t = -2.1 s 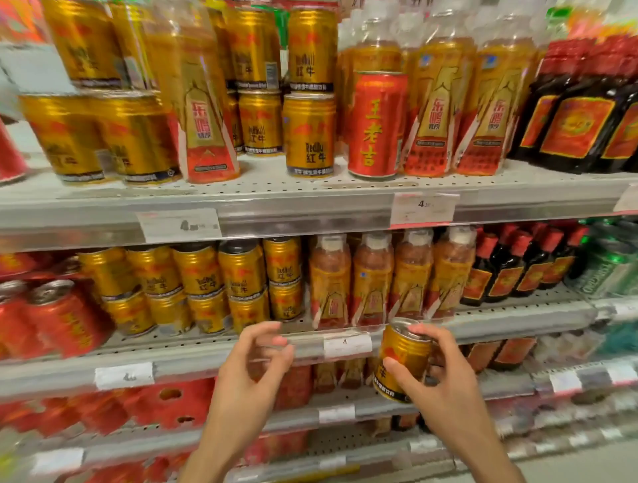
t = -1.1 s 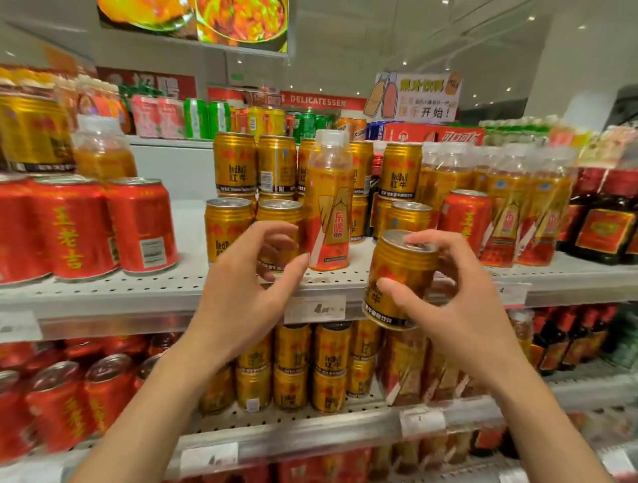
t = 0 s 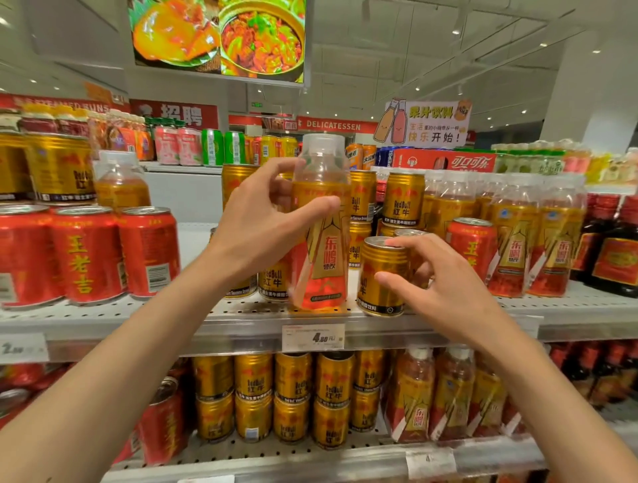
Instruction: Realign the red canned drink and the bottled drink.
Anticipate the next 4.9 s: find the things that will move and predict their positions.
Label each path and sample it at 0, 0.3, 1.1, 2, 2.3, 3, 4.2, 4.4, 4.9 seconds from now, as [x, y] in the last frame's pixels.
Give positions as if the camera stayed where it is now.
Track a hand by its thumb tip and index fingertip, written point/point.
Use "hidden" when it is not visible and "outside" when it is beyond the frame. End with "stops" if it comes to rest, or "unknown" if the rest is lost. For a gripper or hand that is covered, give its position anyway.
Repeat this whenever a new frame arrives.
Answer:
gold Red Bull can: [383, 277] [350, 262] [336, 253] stops
orange energy drink bottle: [321, 225] [286, 243] [307, 269] [414, 423] [496, 426] [566, 349] [543, 240] stops
red Wanglaoji can: [471, 249] [471, 249] [471, 249] [471, 249] [471, 249] [471, 249] [483, 256] stops
left hand: [338, 196]/[309, 159] [293, 213]/[279, 176] [290, 242]/[286, 209] [270, 439]/[268, 411] [394, 437]/[384, 413] [548, 356]/[542, 337] [508, 260]/[477, 214] [509, 269]/[479, 215] [521, 270]/[476, 224]
right hand: [381, 273]/[386, 239] [343, 259]/[359, 233] [290, 296]/[301, 243] [388, 458]/[423, 398] [510, 457]/[526, 399] outside [614, 254]/outside [622, 261]/outside outside

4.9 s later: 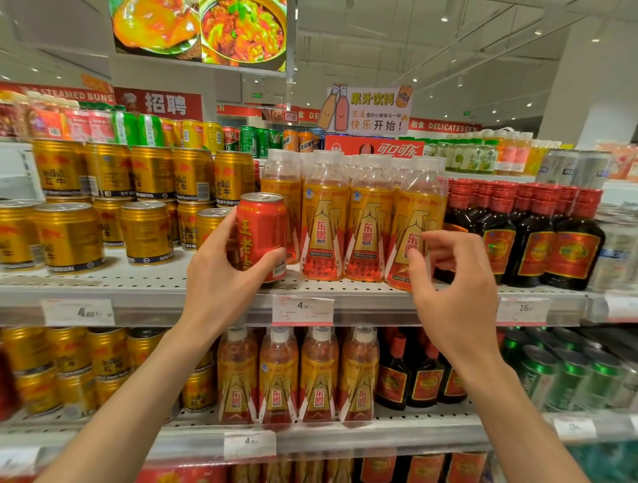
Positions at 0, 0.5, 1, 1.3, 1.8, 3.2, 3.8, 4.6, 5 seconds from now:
red Wanglaoji can: [262, 237] [280, 247] [322, 266] [328, 350] [235, 434] outside outside outside outside
left hand: [285, 249]/[249, 201] [298, 272]/[270, 219] [265, 285]/[255, 256] [219, 367]/[215, 343] [113, 427]/[122, 409] outside outside outside outside
right hand: [412, 253]/[422, 237] [297, 236]/[302, 222] [320, 247]/[332, 229] [322, 339]/[337, 302] [221, 429]/[262, 382] outside outside outside outside

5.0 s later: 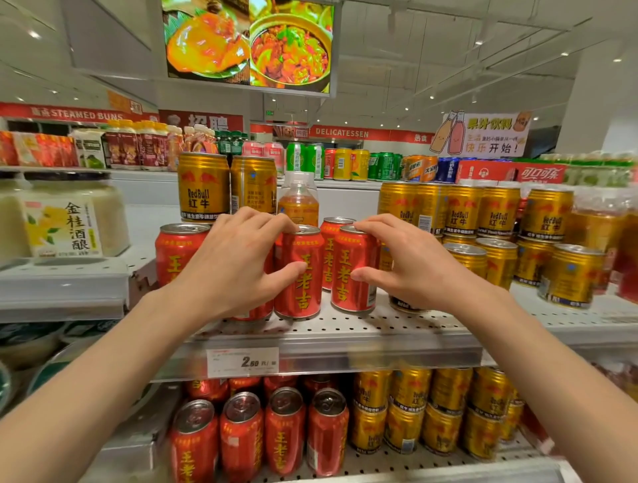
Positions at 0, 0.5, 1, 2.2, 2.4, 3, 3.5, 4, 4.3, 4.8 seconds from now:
red Wanglaoji can: [299, 272] [301, 272] [280, 270] [288, 275] [304, 269] [299, 269] stops
orange energy drink bottle: [298, 207] [298, 207] [298, 207] [370, 248] [383, 257] [384, 256] [393, 287] [416, 456] [550, 482] outside
left hand: [309, 263]/[294, 236] [333, 262]/[304, 228] [306, 252]/[285, 211] [321, 257]/[295, 221] [340, 252]/[312, 226] [320, 254]/[308, 224] [272, 373]/[277, 345] [317, 451]/[320, 425] [438, 468]/[433, 446] [552, 456]/[539, 434]
right hand: [348, 271]/[352, 216] [351, 258]/[350, 213] [307, 207]/[324, 186] [356, 220]/[363, 184] [369, 230]/[380, 194] [364, 248]/[391, 191] [370, 282]/[401, 214] [398, 452]/[421, 377] [538, 481]/[544, 403] outside

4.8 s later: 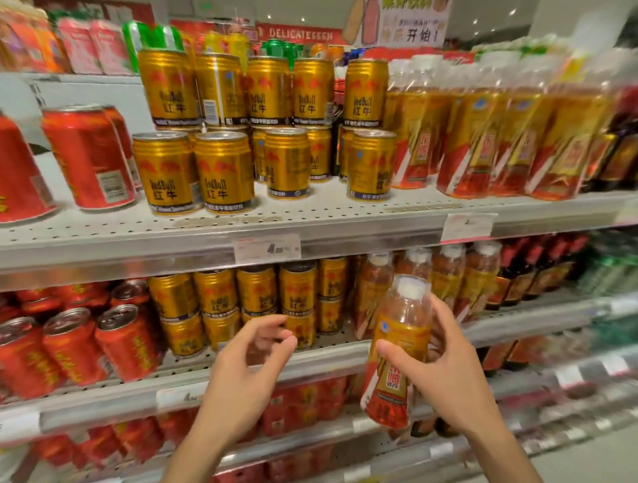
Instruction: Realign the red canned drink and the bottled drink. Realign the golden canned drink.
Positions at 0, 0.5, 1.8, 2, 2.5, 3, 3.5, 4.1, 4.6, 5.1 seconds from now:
orange energy drink bottle: [397, 353] [452, 265] [452, 136] stops
left hand: [291, 340]/[290, 322] [346, 257]/[345, 231] [382, 167]/[369, 115] [378, 168]/[363, 118] [308, 321]/[302, 292] [263, 367]/[259, 348] [195, 358]/[195, 337] outside outside outside
right hand: [380, 347]/[413, 286] [433, 258]/[478, 185] [441, 160]/[497, 104] [448, 168]/[486, 125] [401, 317]/[399, 302] [363, 353]/[361, 342] [306, 341]/[304, 328] [48, 216]/[42, 199] outside outside

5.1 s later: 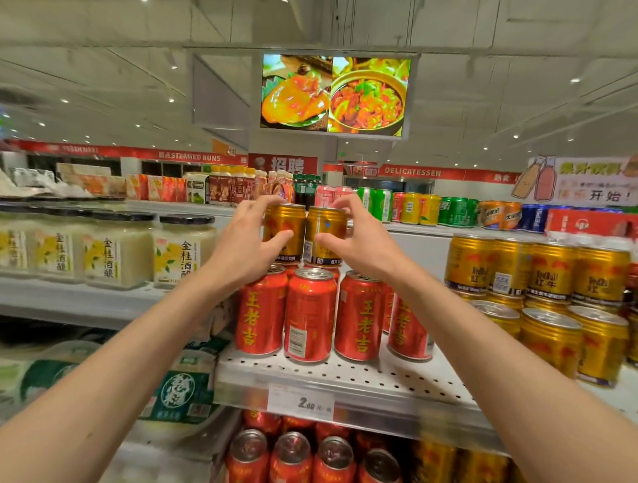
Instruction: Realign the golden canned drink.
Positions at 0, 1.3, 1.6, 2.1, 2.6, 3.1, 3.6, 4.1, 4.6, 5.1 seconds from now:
gold Red Bull can: [324, 236] [464, 272] [558, 300] [626, 368] [614, 368] stops
gold Red Bull can: [285, 233] [284, 232] [284, 232] [284, 232] [284, 232] [284, 232] [285, 231] [284, 222] [376, 248] [491, 270]
left hand: [294, 228]/[285, 196] [380, 274]/[375, 249] [454, 308]/[447, 277] [447, 308]/[443, 283] [442, 308]/[441, 282] [404, 284]/[399, 258] [304, 246]/[258, 209] [305, 240]/[280, 226] [390, 288]/[367, 237] [482, 314]/[452, 256]
right hand: [315, 233]/[328, 207] [473, 265]/[491, 237] [574, 291]/[586, 262] [623, 365]/outside [618, 366]/[630, 334] [543, 318]/[542, 314] [411, 275]/[417, 275] [413, 275]/[417, 275] [448, 261]/[439, 248] [508, 252]/[511, 236]

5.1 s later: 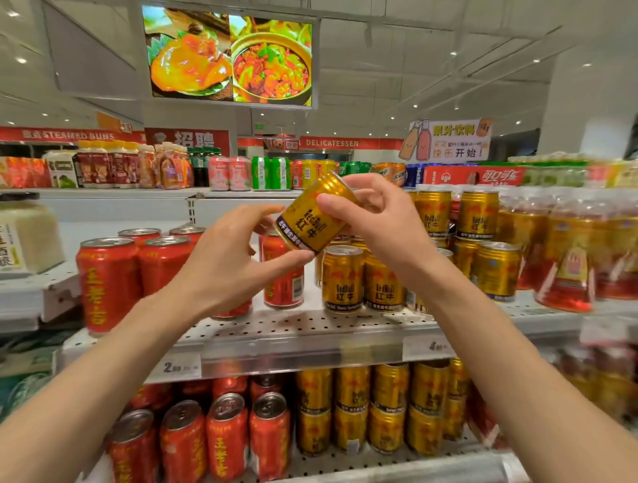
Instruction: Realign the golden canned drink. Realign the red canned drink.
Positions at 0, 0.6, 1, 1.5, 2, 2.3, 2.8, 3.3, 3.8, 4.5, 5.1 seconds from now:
red Wanglaoji can: [231, 304] [231, 304] [231, 304] [231, 304] [231, 304] [231, 304] [231, 304] [231, 304] [231, 304] [223, 277] [204, 280]
gold Red Bull can: [316, 213] [490, 233] [468, 274] [467, 274] [467, 274] [467, 274] [467, 274] [467, 274] [467, 274] hidden hidden
left hand: [307, 252]/[290, 205] [357, 279]/[346, 250] [356, 278]/[347, 249] [356, 275]/[346, 236] [354, 283]/[341, 239] [293, 354]/[292, 321] outside/[156, 453] [172, 432]/[172, 402] [146, 308]/[149, 277] [123, 253]/[140, 239] [104, 255]/[135, 233]
right hand: [322, 195]/[335, 182] [479, 214]/[493, 200] [461, 260]/[460, 245] [431, 274]/[436, 252] [431, 279]/[453, 238] [412, 346]/[417, 319] [298, 474]/[301, 456] [305, 410]/[302, 395] [234, 262]/[242, 244] [196, 255]/[212, 238] [158, 253]/[155, 236]

